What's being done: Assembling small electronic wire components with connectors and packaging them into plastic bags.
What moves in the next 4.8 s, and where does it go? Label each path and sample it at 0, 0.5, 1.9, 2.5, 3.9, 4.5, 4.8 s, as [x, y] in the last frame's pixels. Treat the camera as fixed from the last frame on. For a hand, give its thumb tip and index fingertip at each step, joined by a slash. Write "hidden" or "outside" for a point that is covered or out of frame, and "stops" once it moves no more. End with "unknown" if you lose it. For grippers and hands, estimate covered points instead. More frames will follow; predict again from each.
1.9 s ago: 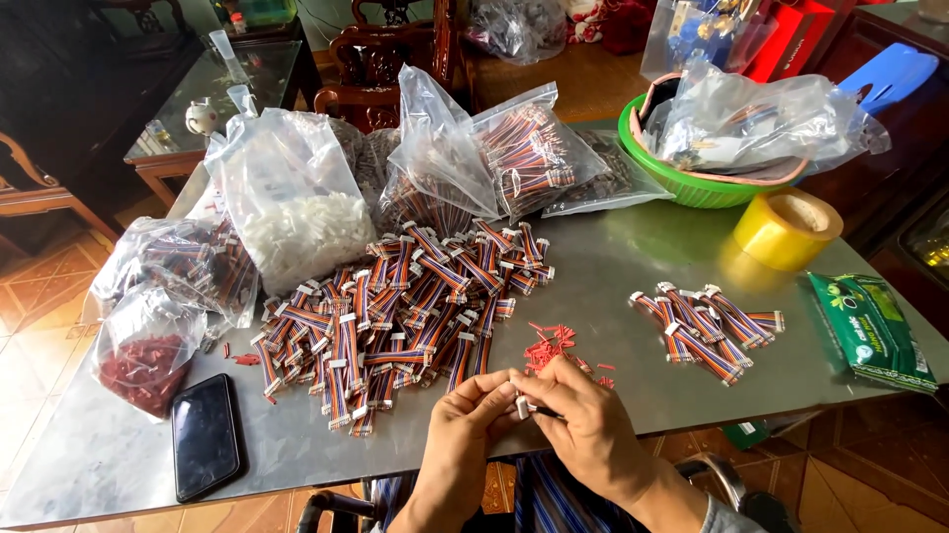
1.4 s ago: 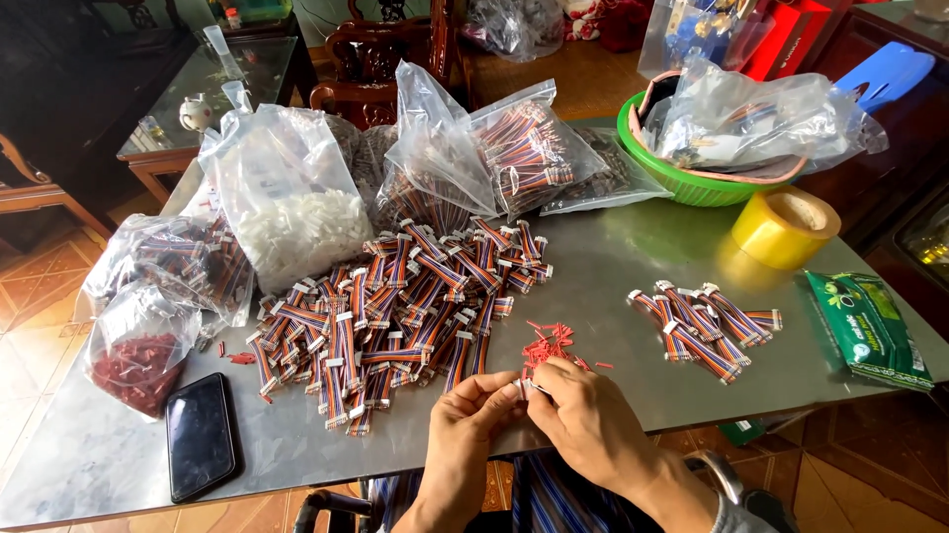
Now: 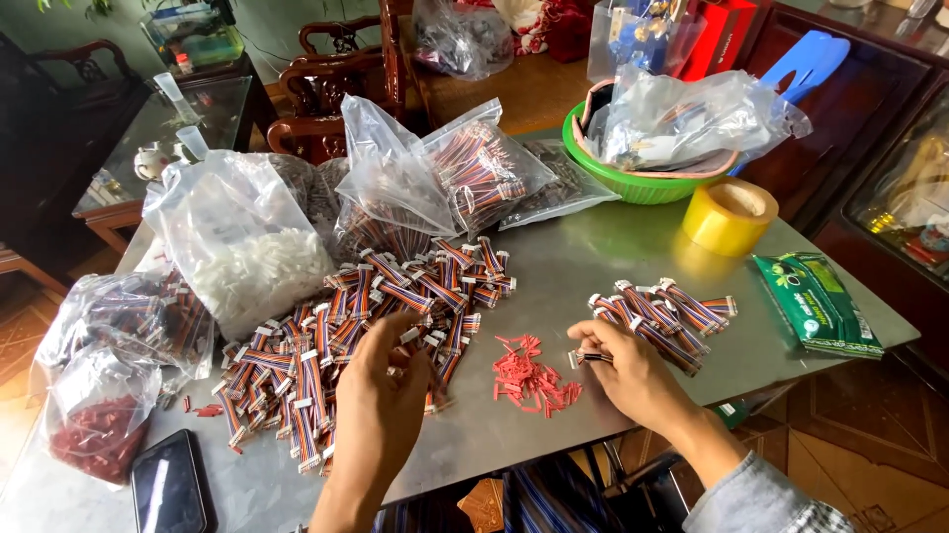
black wire tool with white connector: [587, 357] [533, 402] [495, 398] [599, 346] [579, 357] [574, 354] [587, 361]
striped ribbon cable with white connectors: [421, 367] [478, 377] [489, 393] [613, 313] hidden hidden hidden
left hand: [417, 358]/[425, 324] [446, 388]/[447, 371] [481, 399]/[481, 389] [435, 336]/[421, 308] [417, 328]/[412, 330] [402, 383]/[396, 365] [412, 384]/[415, 392]
right hand: [601, 362]/[574, 340] [517, 393]/[496, 377] [493, 399]/[509, 412] [582, 359]/[581, 343] [574, 365]/[567, 360] [570, 360]/[564, 358] [576, 370]/[566, 371]

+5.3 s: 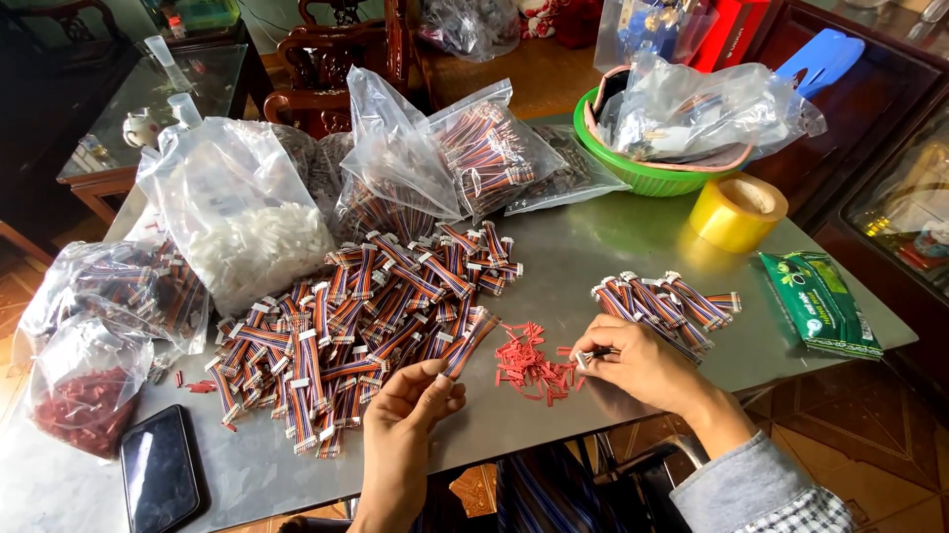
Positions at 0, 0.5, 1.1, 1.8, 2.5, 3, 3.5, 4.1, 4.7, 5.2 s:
black wire tool with white connector: [593, 357] [580, 366] [499, 401] [493, 385] [621, 318] [586, 349] [602, 348] [593, 350] [505, 398] [497, 383]
striped ribbon cable with white connectors: [467, 346] [490, 351] [478, 384] [485, 380] [619, 302] hidden hidden hidden hidden hidden
striped ribbon cable with white connectors: hidden hidden hidden hidden hidden hidden [410, 348] [460, 365] [482, 375] [481, 382]
left hand: [445, 380]/[445, 367] [457, 378]/[459, 361] [473, 383]/[480, 371] [476, 385]/[479, 377] [469, 362]/[446, 321] [456, 323]/[455, 303] [417, 355]/[429, 353] [433, 366]/[429, 359] [470, 381]/[471, 360] [470, 383]/[478, 371]
right hand: [584, 366]/[573, 364] [566, 364]/[545, 344] [491, 398]/[474, 375] [493, 382]/[509, 398] [610, 335]/[629, 290] [592, 354]/[573, 346] [589, 356]/[584, 355] [595, 351]/[570, 346] [497, 379]/[486, 362] [480, 413]/[476, 372]

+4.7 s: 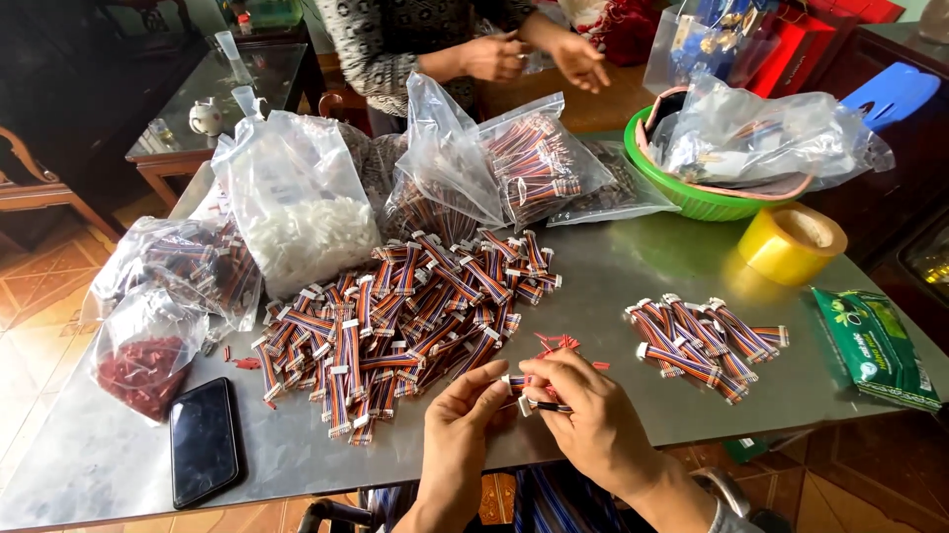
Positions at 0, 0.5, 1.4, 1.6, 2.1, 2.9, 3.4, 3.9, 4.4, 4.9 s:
black wire tool with white connector: [541, 406] [533, 390] [552, 396] [651, 349] [630, 382] [584, 398] [536, 411] [544, 393] [526, 394] [641, 364]
striped ribbon cable with white connectors: [517, 381] [516, 387] [536, 394] [657, 328] hidden hidden hidden hidden hidden hidden
striped ribbon cable with white connectors: hidden hidden hidden hidden hidden [515, 353] [517, 387] [519, 391] [520, 391] [659, 332]
left hand: [504, 385]/[507, 364] [505, 387]/[513, 376] [526, 397]/[531, 392] [507, 373]/[496, 348] [489, 332]/[493, 313] [497, 383]/[493, 375] [504, 387]/[506, 368] [507, 389]/[509, 380] [514, 394]/[516, 385] [494, 352]/[492, 332]
right hand: [534, 386]/[525, 367] [514, 417]/[512, 377] [558, 400]/[554, 397] [645, 354]/[658, 319] [616, 389]/[611, 383] [574, 397]/[555, 388] [530, 400]/[518, 379] [539, 391]/[555, 411] [526, 396]/[539, 410] [638, 359]/[664, 312]

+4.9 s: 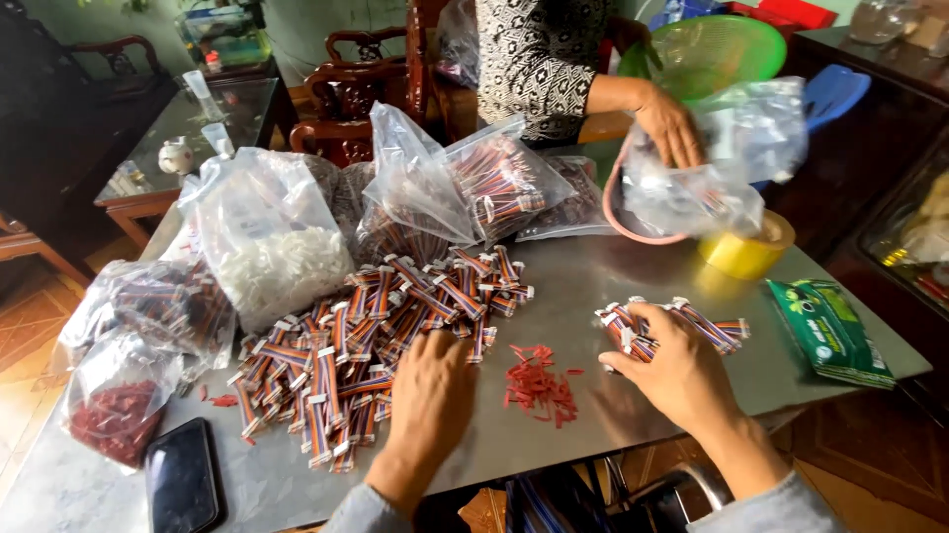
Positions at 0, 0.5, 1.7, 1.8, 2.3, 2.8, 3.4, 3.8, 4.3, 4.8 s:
black wire tool with white connector: [612, 364] [590, 371] [598, 357] [602, 353] [555, 396] [518, 417] [519, 400] [509, 402] [517, 400] [623, 351]
striped ribbon cable with white connectors: hidden hidden [493, 367] [497, 368] [507, 378] [503, 396] [499, 397] [507, 396] [504, 398] [621, 326]
left hand: [471, 365]/[468, 345] [457, 330]/[459, 328] [471, 397]/[472, 387] [470, 395]/[473, 383] [477, 397]/[476, 384] [488, 398]/[491, 382] [488, 402]/[489, 385] [503, 405]/[505, 396] [493, 403]/[496, 393] [478, 409]/[484, 397]
right hand: [609, 359]/[629, 312] [594, 376]/[586, 372] [600, 363]/[589, 353] [597, 358]/[588, 348] [538, 396]/[523, 373] [520, 409]/[494, 389] [516, 400]/[535, 415] [511, 403]/[522, 420] [505, 405]/[521, 398] [620, 347]/[627, 360]

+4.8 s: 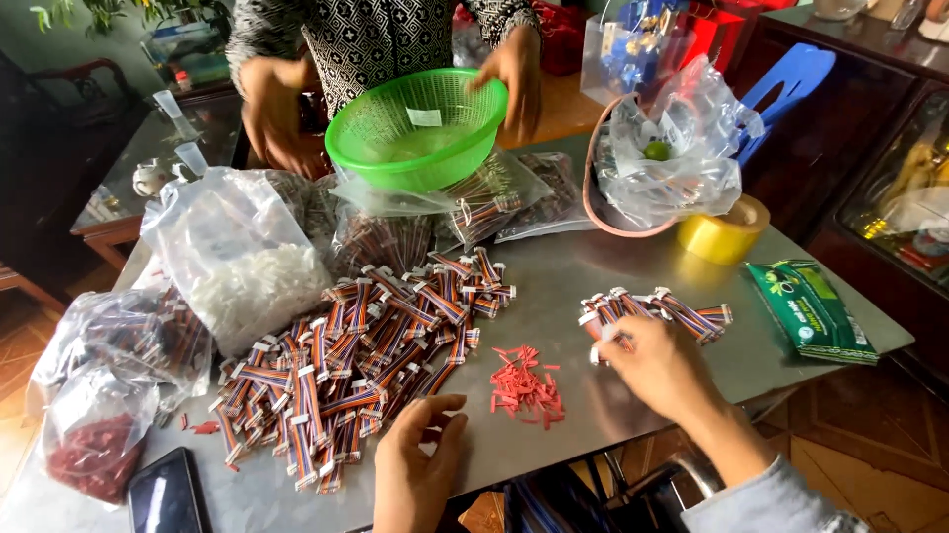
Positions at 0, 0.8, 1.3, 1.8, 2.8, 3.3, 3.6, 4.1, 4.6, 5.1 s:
black wire tool with white connector: [603, 349] [600, 363] [598, 370] [595, 372] [594, 374] [593, 373] [596, 371] [608, 360] [624, 330] [617, 343]
pile of small red plastic clips: [525, 386] [525, 386] [525, 386] [525, 386] [525, 386] [525, 386] [525, 386] [562, 389] [542, 382] [559, 387]
left hand: [460, 421]/[465, 408] [503, 462]/[498, 426] [368, 501]/[246, 457] [337, 386]/[227, 372] [327, 382]/[285, 336] [515, 468]/[469, 390] [603, 437]/[532, 337] [602, 406]/[575, 336] [570, 460]/[535, 361] [599, 406]/[578, 338]
right hand: [600, 346]/[608, 358] [576, 370]/[568, 342] [591, 378]/[582, 370] [591, 379]/[587, 375] [587, 380]/[585, 377] [590, 376]/[582, 370] [594, 375]/[586, 367] [603, 365]/[593, 349] [622, 337]/[626, 308] [610, 350]/[610, 333]

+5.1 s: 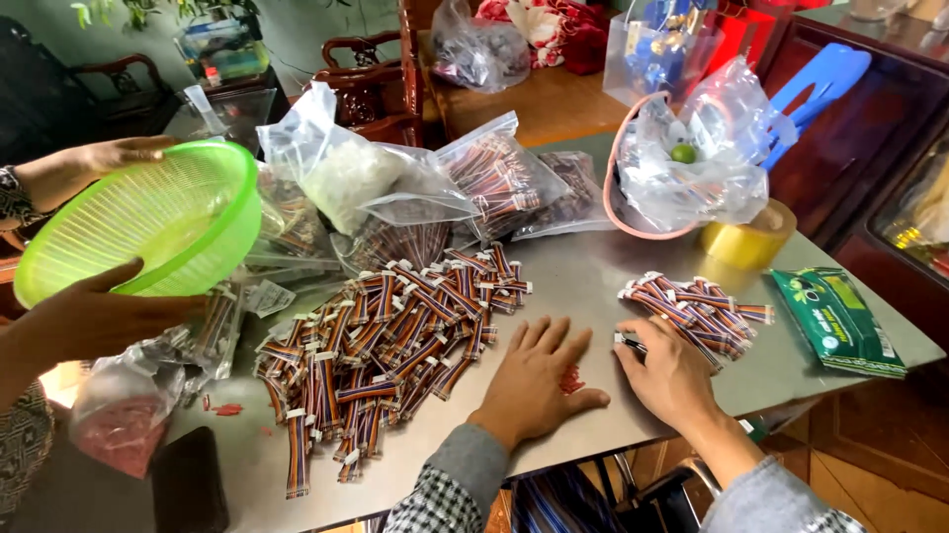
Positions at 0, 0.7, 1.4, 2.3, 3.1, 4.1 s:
pile of small red plastic clips: [568, 379] [565, 371] [560, 365] hidden hidden [522, 339]
left hand: [608, 400]/[589, 333] [601, 390]/[582, 366] [611, 399]/[567, 325] [587, 359]/[568, 356] [597, 364]/[574, 361] [508, 290]/[522, 320]

